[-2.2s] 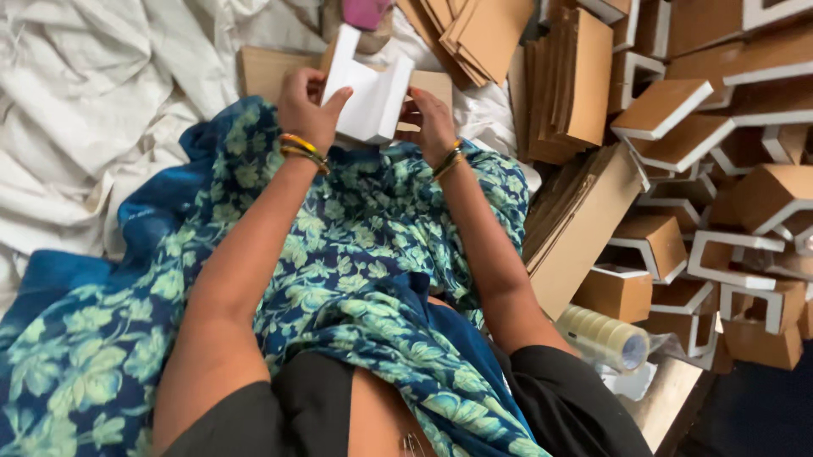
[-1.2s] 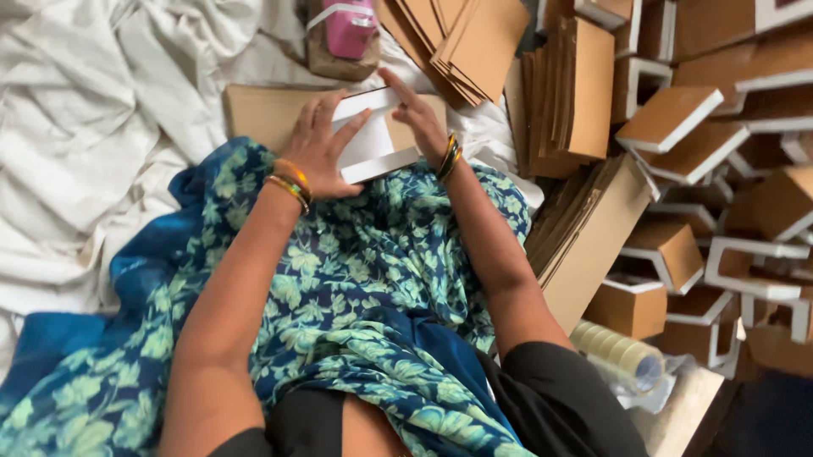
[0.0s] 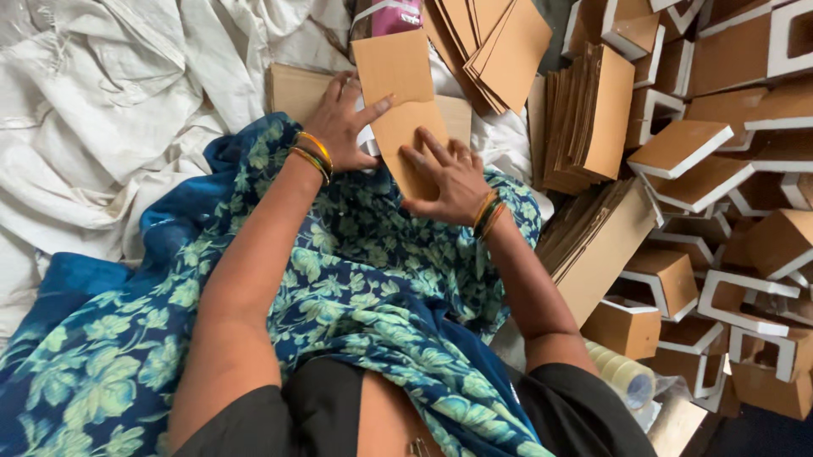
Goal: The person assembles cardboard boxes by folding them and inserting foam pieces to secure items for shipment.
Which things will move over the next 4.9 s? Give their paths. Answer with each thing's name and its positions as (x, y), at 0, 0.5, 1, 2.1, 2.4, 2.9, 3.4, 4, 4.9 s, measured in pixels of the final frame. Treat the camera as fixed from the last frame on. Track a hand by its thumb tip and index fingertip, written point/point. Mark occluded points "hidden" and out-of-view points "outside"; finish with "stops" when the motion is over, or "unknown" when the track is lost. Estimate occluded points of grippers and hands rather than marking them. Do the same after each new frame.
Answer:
white U-shaped foam piece: (365, 127) (379, 108) (381, 111) (390, 111) (382, 108) (384, 100) (378, 96) (380, 110) (392, 111)
small brown cardboard sheet: (404, 112) (395, 131) (387, 117) (395, 112) (386, 113) (390, 104) (389, 105) (388, 114) (394, 114)
left hand: (381, 158)/(395, 98) (381, 162)/(375, 108) (379, 169)/(391, 102) (370, 73)/(371, 65) (390, 99)/(394, 48) (382, 86)/(391, 54) (405, 91)/(383, 54) (390, 94)/(386, 63) (385, 71)/(391, 67)
right hand: (406, 208)/(407, 148) (390, 139)/(378, 129) (392, 137)/(390, 139) (407, 102)/(424, 56) (405, 93)/(410, 62) (424, 2)/(419, 10) (404, 104)/(402, 109) (410, 49)/(407, 49) (404, 98)/(406, 87)

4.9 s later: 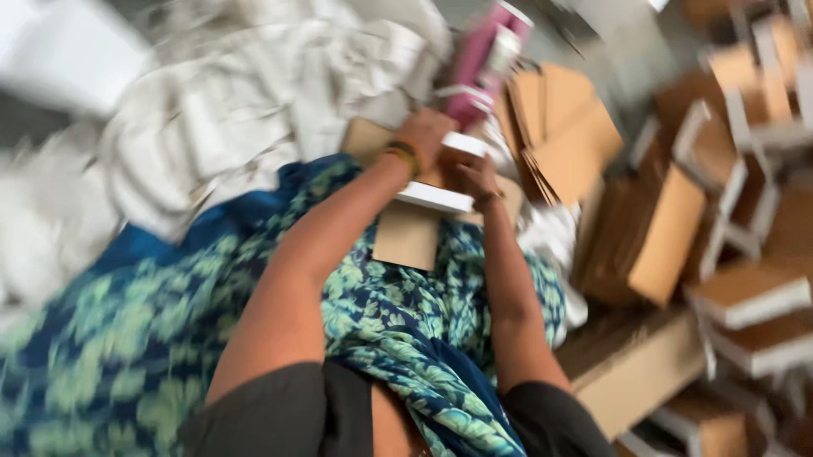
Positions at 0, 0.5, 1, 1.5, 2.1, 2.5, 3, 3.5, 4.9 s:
white U-shaped foam piece: (445, 169) (451, 165) (446, 172) (456, 172) (455, 172) (445, 174) (449, 174) (433, 167) (423, 161)
long folded brown cardboard strip: (409, 231) (414, 230) (418, 236) (424, 232) (424, 233) (419, 235) (421, 237) hidden (405, 210)
left hand: (445, 134)/(451, 132) (465, 146)/(475, 104) (482, 80)/(471, 83) (440, 158)/(434, 123) (459, 106)/(449, 105) (442, 128)/(432, 125) (435, 152)/(442, 128) (440, 136)/(448, 119) (422, 96)/(419, 66)
right hand: (458, 160)/(462, 152) (460, 154)/(473, 124) (462, 164)/(471, 136) (476, 164)/(481, 138) (475, 164)/(480, 139) (474, 164)/(479, 138) (474, 160)/(481, 134) (466, 180)/(500, 126) (453, 160)/(465, 134)

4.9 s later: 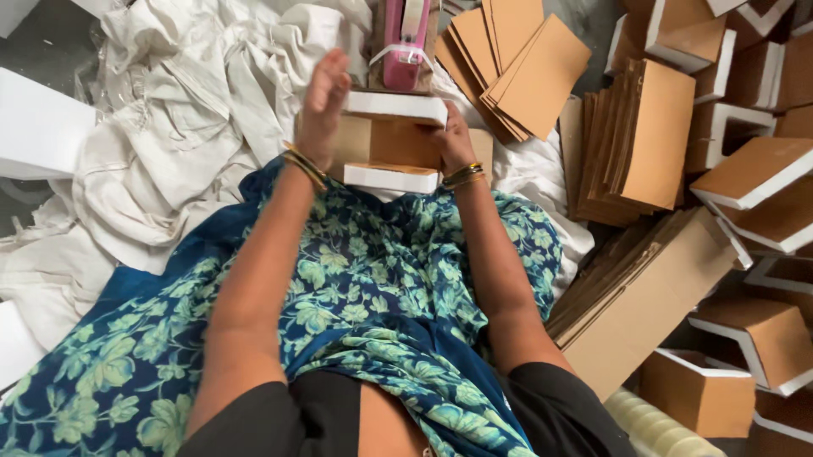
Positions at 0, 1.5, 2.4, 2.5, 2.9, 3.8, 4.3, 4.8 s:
white U-shaped foam piece: (391, 140) (407, 123) (406, 132) (406, 133) (397, 144) (381, 141) stops
small brown cardboard sheet: (401, 142) (413, 129) (406, 137) (406, 138) (397, 147) stops
long folded brown cardboard strip: (387, 192) (393, 172) (398, 178) (397, 179) (394, 181) (389, 185) (389, 181) (384, 185)
left hand: (353, 75)/(345, 47) (393, 119)/(376, 73) (410, 74)/(400, 80) (408, 85)/(395, 87) (379, 104)/(362, 94) (392, 104)/(396, 99) (408, 123)/(391, 105) (397, 123)/(394, 103)
right hand: (419, 130)/(425, 101) (421, 111)/(423, 83) (424, 121)/(425, 92) (425, 124)/(423, 93) (420, 131)/(412, 101) (428, 78)/(424, 77) (419, 139)/(412, 142) (410, 83)/(410, 85)

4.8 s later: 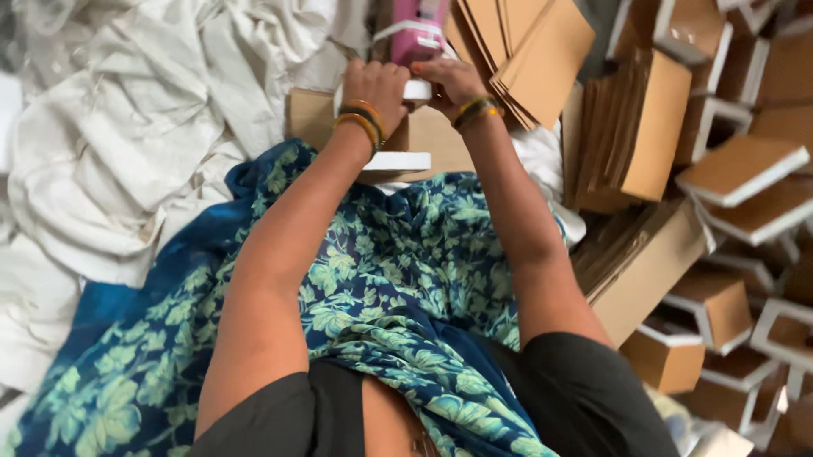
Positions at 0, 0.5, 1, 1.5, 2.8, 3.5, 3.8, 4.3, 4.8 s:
white U-shaped foam piece: (384, 124) (386, 132) (388, 132) (428, 127) (428, 109) (423, 116) (423, 131) (426, 139) (425, 161)
small brown cardboard sheet: (396, 135) (395, 141) (404, 140) (430, 138) (435, 115) (428, 124) (423, 145) (428, 157) (424, 182)
long folded brown cardboard strip: (386, 176) (384, 182) (390, 183) (400, 185) (384, 169) (378, 174) (387, 162) (403, 143) (419, 122)
left hand: (403, 109)/(402, 86) (406, 119)/(403, 88) (399, 117)/(401, 92) (410, 143)/(375, 93) (427, 100)/(417, 70) (402, 96)/(408, 78) (403, 111)/(410, 94) (406, 124)/(405, 101) (405, 152)/(403, 134)
right hand: (420, 63)/(419, 65) (416, 87)/(418, 91) (428, 113)/(425, 116) (453, 116)/(452, 85) (420, 106)/(411, 105) (395, 121)/(391, 110) (441, 111)/(446, 107) (424, 94)/(424, 95) (425, 116)/(442, 81)

